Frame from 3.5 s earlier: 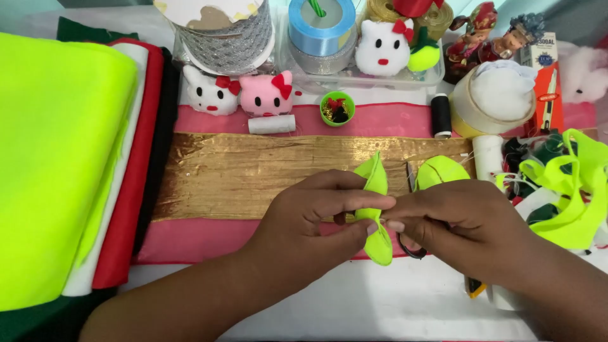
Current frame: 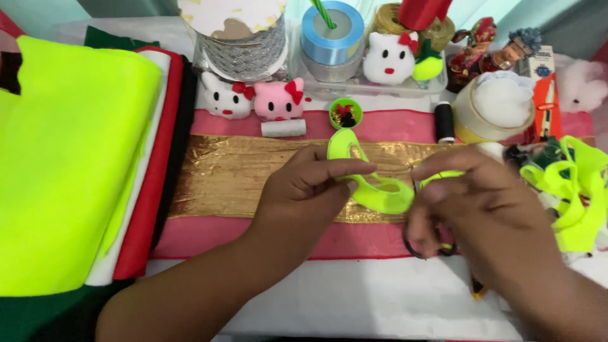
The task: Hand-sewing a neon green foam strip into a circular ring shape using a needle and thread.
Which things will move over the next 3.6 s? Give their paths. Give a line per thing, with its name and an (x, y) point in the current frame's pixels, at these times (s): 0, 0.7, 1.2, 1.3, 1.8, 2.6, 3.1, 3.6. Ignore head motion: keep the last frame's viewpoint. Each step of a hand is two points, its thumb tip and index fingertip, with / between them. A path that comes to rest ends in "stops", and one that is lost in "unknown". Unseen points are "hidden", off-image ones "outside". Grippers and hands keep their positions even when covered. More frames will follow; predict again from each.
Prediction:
neon green foam ring strip: (366, 179) (358, 168) (358, 167) (359, 167) (363, 168) (366, 170) (366, 165) (373, 196)
sewing needle with white thread: (414, 182) (377, 200) (377, 201) (378, 201) (381, 201) (386, 201) (387, 187) (384, 194)
left hand: (353, 186)/(371, 165) (365, 190)/(378, 168) (365, 195)/(381, 174) (365, 195)/(382, 176) (369, 199)/(394, 185) (369, 206)/(397, 191) (365, 201)/(399, 190) (373, 207)/(397, 177)
right hand: (445, 207)/(433, 179) (386, 210)/(382, 213) (387, 210)/(382, 210) (387, 210)/(383, 212) (388, 209)/(385, 213) (390, 207)/(388, 212) (398, 192)/(397, 204) (389, 200)/(383, 196)

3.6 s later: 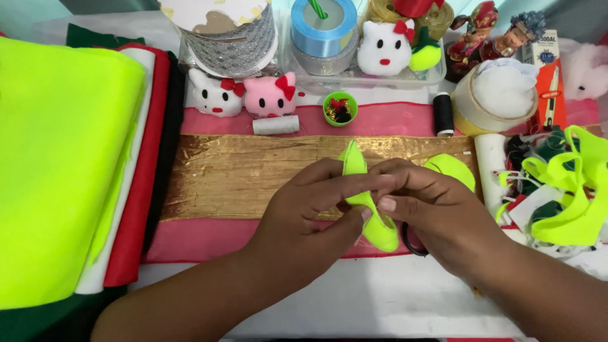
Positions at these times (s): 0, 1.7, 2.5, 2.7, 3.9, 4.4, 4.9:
neon green foam ring strip: (364, 198) (353, 218) (360, 210) (360, 196) (365, 193) (365, 193) (371, 198)
sewing needle with white thread: (376, 195) hidden hidden hidden (426, 147) (387, 187) (380, 206)
left hand: (363, 210)/(386, 179) (336, 214)/(385, 193) (343, 216)/(384, 179) (345, 210)/(378, 168) (359, 203)/(383, 174) (361, 205)/(380, 175) (367, 215)/(387, 177)

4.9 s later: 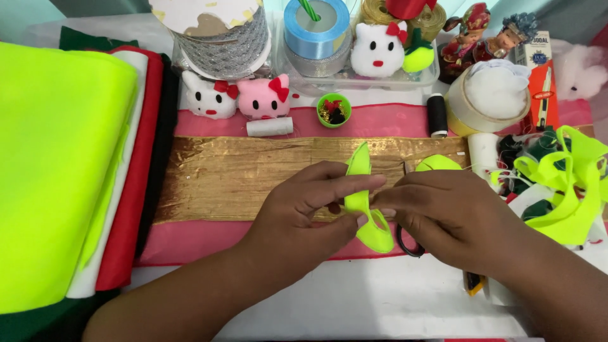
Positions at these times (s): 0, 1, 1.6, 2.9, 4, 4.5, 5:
neon green foam ring strip: (364, 200) (367, 205) (367, 207) (368, 206) (365, 203) (360, 209) (346, 189)
left hand: (360, 217)/(379, 179) (360, 221)/(381, 180) (360, 223)/(383, 184) (363, 225)/(380, 178) (348, 222)/(373, 170) (345, 227)/(370, 173) (335, 204)/(355, 162)
right hand: (401, 208)/(376, 204) (402, 209)/(375, 209) (407, 210)/(378, 212) (386, 217)/(369, 213) unknown

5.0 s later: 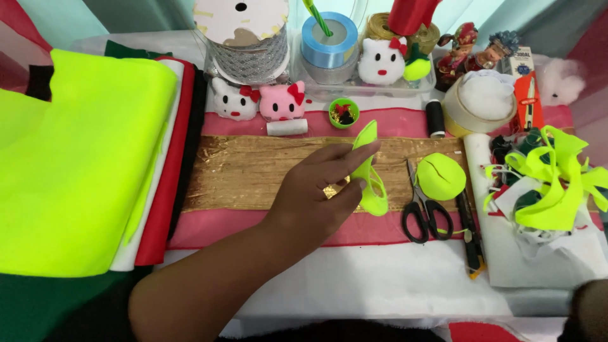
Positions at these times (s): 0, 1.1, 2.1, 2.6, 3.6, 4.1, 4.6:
neon green foam ring strip: (368, 169) (357, 142) (370, 140) (375, 152) (382, 178) (374, 178) (349, 154)
sewing needle with white thread: hidden (369, 183) (383, 171) (387, 168) (514, 99) (502, 117) (475, 131)
left hand: (357, 183)/(375, 145) (362, 171)/(368, 132) (366, 179)/(384, 147) (373, 185)/(385, 146) (369, 196)/(389, 153) (367, 191)/(383, 149) (349, 160)/(339, 120)
right hand: (518, 167)/(516, 158) (373, 193)/(374, 197) (395, 162)/(387, 163) (397, 166)/(392, 168) outside/(596, 46) outside/(595, 69) (434, 165)/(457, 158)

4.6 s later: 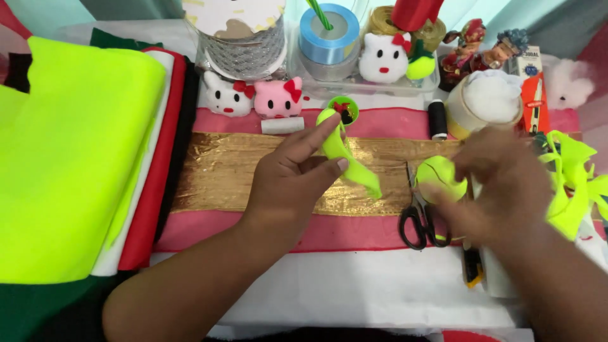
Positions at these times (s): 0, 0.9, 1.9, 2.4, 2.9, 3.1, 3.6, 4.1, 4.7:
neon green foam ring strip: (344, 157) (343, 151) (368, 176) (372, 177) (367, 176) (370, 182) (375, 183) (376, 182) (380, 186)
sewing needle with white thread: (477, 134) (388, 177) hidden hidden hidden (393, 164) (385, 193) (385, 192) (388, 196)
left hand: (344, 164)/(335, 120) (343, 161)/(336, 116) (347, 192)/(377, 144) (356, 198)/(379, 148) (359, 186)/(373, 148) (363, 190)/(376, 151) (368, 196)/(379, 155) (368, 199)/(381, 155) (373, 203)/(385, 158)
right hand: (433, 170)/(458, 163) (391, 181)/(393, 179) unknown

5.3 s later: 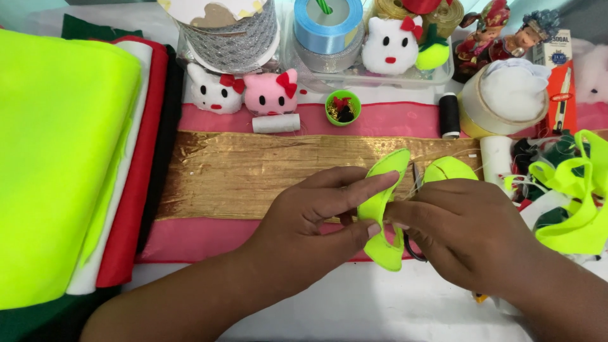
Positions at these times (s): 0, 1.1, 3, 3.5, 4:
sewing needle with white thread: (388, 221) (385, 238) hidden hidden hidden
left hand: (372, 227)/(388, 178) (380, 241)/(400, 189) (355, 224)/(384, 173) (350, 216)/(377, 162) (358, 221)/(384, 164)
right hand: (417, 218)/(388, 218) (400, 241)/(390, 236) unknown

